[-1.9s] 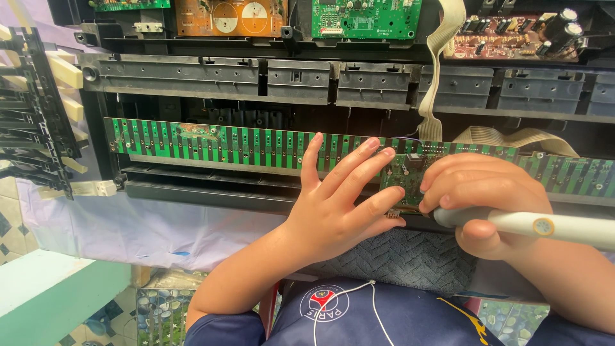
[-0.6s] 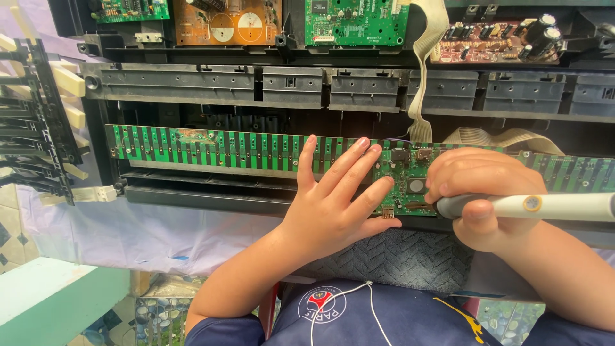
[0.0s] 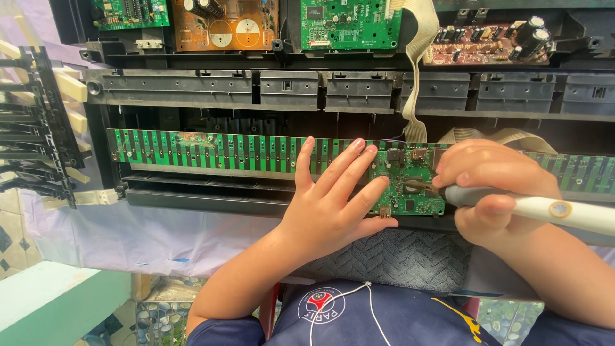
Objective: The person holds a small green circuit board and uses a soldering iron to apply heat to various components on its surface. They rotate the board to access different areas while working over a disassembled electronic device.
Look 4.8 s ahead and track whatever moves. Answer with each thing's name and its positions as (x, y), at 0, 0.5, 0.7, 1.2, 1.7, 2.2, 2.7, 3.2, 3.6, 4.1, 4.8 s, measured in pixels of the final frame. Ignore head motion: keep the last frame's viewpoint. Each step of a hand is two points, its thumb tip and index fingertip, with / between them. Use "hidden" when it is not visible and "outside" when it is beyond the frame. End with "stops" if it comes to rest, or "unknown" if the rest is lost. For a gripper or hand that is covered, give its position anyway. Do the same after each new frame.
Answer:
white soldering iron with grey grip: (530, 207) (526, 194) (534, 192) (536, 181) (523, 194) (517, 195) (481, 199) (505, 201) (514, 197) (516, 197) (523, 198)
right hand: (505, 204)/(464, 181) (499, 194)/(458, 172) (509, 194)/(471, 167) (510, 181)/(464, 162) (487, 201)/(454, 168) (482, 200)/(452, 170) (449, 213)/(422, 188) (468, 204)/(439, 177) (476, 202)/(450, 170) (477, 200)/(448, 167) (492, 197)/(460, 169)

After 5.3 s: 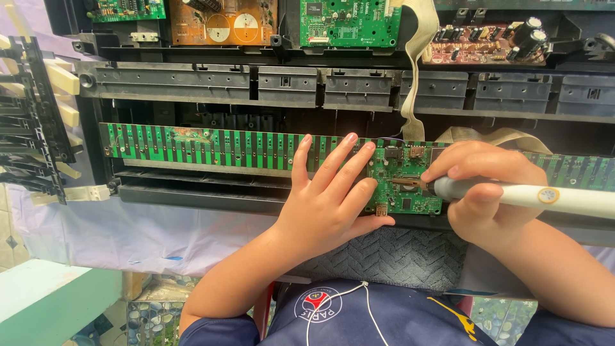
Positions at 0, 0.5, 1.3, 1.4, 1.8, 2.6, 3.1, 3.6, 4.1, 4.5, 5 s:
white soldering iron with grey grip: (520, 195) (525, 191) (522, 187) (524, 183) (520, 180) (514, 187) (538, 191) (530, 208) (521, 222) (501, 250) (508, 252)
right hand: (488, 190)/(459, 171) (493, 180)/(472, 176) (495, 180)/(474, 193) (495, 178)/(474, 185) (496, 178)/(473, 177) (490, 193)/(463, 178) (511, 194)/(485, 165) (492, 206)/(473, 172) (484, 222)/(469, 197) (467, 253)/(462, 208) (474, 251)/(472, 211)

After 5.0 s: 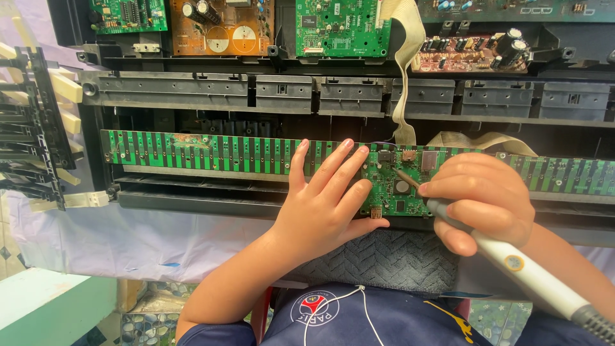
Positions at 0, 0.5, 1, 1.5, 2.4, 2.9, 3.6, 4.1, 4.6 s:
white soldering iron with grey grip: (493, 248) (492, 246) (496, 242) (509, 231) (517, 237) (528, 232) (549, 210) (552, 196) (548, 217)
left hand: (393, 221)/(360, 189) (393, 221)/(360, 190) (393, 221)/(360, 189) (393, 220)/(359, 190) (393, 219)/(359, 189) (393, 221)/(362, 188) (394, 221)/(362, 189) (392, 223)/(375, 173) (393, 222)/(377, 171)
right hand: (460, 247)/(459, 211) (463, 246)/(461, 212) (461, 240)/(460, 204) (478, 223)/(470, 196) (490, 228)/(477, 200) (502, 215)/(486, 196) (521, 183)/(504, 175) (525, 169)/(500, 163) (526, 197)/(498, 182)

